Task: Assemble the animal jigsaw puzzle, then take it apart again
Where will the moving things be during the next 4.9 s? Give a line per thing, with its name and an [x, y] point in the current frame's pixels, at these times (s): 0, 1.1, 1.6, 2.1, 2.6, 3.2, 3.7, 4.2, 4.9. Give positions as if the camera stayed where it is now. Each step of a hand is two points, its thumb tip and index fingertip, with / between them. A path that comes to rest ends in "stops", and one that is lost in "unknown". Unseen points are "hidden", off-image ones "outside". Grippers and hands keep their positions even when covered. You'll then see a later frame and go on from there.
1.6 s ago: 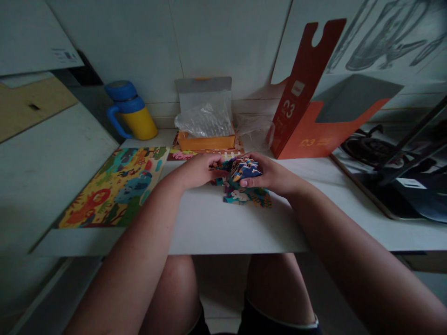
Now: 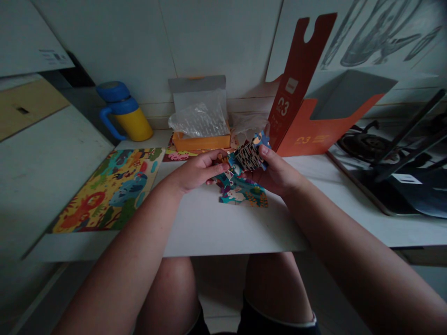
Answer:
stack of jigsaw pieces: [251, 154] [237, 167] [236, 170] [237, 170] [261, 156] [251, 164] [248, 165] stops
partly assembled teal jigsaw section: [242, 192] [242, 192] [242, 192] [242, 192] [242, 192] [228, 184] [225, 184] [226, 187] [230, 187]
left hand: [232, 167]/[229, 165] [227, 149]/[232, 153] unknown
right hand: [256, 147]/[240, 153] [228, 184]/[239, 155] [229, 188]/[231, 156] [229, 186]/[231, 161] [249, 155]/[253, 157] [243, 167]/[239, 167] [237, 169]/[237, 168] stops

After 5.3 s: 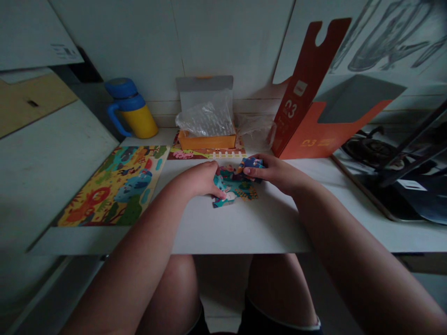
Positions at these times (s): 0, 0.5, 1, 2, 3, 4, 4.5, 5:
stack of jigsaw pieces: [252, 167] [252, 167] [252, 167] [246, 175] [247, 165] [246, 169] [253, 167] [248, 184]
teal and white jigsaw piece: [223, 198] [225, 194] [225, 193] [220, 164] [228, 165] hidden hidden hidden
left hand: [222, 197]/[218, 176] [222, 206]/[222, 189] [221, 207]/[215, 191] [224, 167]/[226, 165] [230, 171]/[226, 164] [239, 183]/[234, 173] [232, 193]/[223, 173] [225, 175]/[224, 171]
right hand: [242, 171]/[245, 167] [243, 171]/[245, 167] [242, 171]/[244, 166] [240, 191]/[237, 169] [238, 179]/[246, 156] [238, 188]/[238, 159] [246, 184]/[246, 152] [250, 211]/[236, 174]

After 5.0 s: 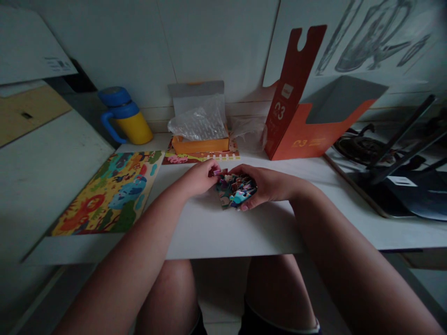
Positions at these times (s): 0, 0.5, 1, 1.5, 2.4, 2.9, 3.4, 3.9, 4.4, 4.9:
stack of jigsaw pieces: [240, 187] [236, 180] [238, 177] [245, 168] [245, 166] [241, 167] [241, 167] [240, 172] [237, 180] [237, 182]
purple jigsaw piece: [219, 173] [222, 167] [226, 164] hidden hidden hidden hidden hidden hidden hidden
teal and white jigsaw piece: hidden hidden hidden hidden [221, 196] [221, 196] [221, 196] [222, 196] [207, 179] [223, 169]
left hand: [219, 178]/[219, 174] [225, 167]/[226, 168] [223, 168]/[224, 160] [227, 206]/[221, 183] [228, 185]/[226, 182] [228, 184]/[224, 173] [229, 183]/[227, 170] [223, 208]/[223, 188] [211, 188]/[208, 186] [219, 175]/[223, 178]
right hand: [243, 213]/[229, 177] [236, 202]/[233, 166] [235, 198]/[232, 166] [236, 182]/[246, 157] [235, 179]/[244, 155] [232, 181]/[239, 157] [235, 181]/[240, 156] [232, 187]/[234, 156] [233, 199]/[229, 167] [234, 203]/[230, 167]

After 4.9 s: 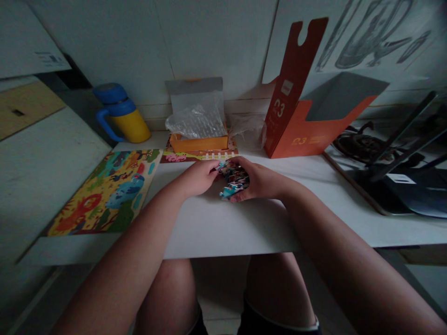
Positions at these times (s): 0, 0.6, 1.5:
stack of jigsaw pieces: [235, 181] [248, 160] [245, 161]
left hand: [217, 174]/[222, 176] [236, 195]/[230, 178] [229, 185]/[229, 175]
right hand: [233, 202]/[228, 166] [236, 170]/[248, 147] [235, 171]/[246, 149]

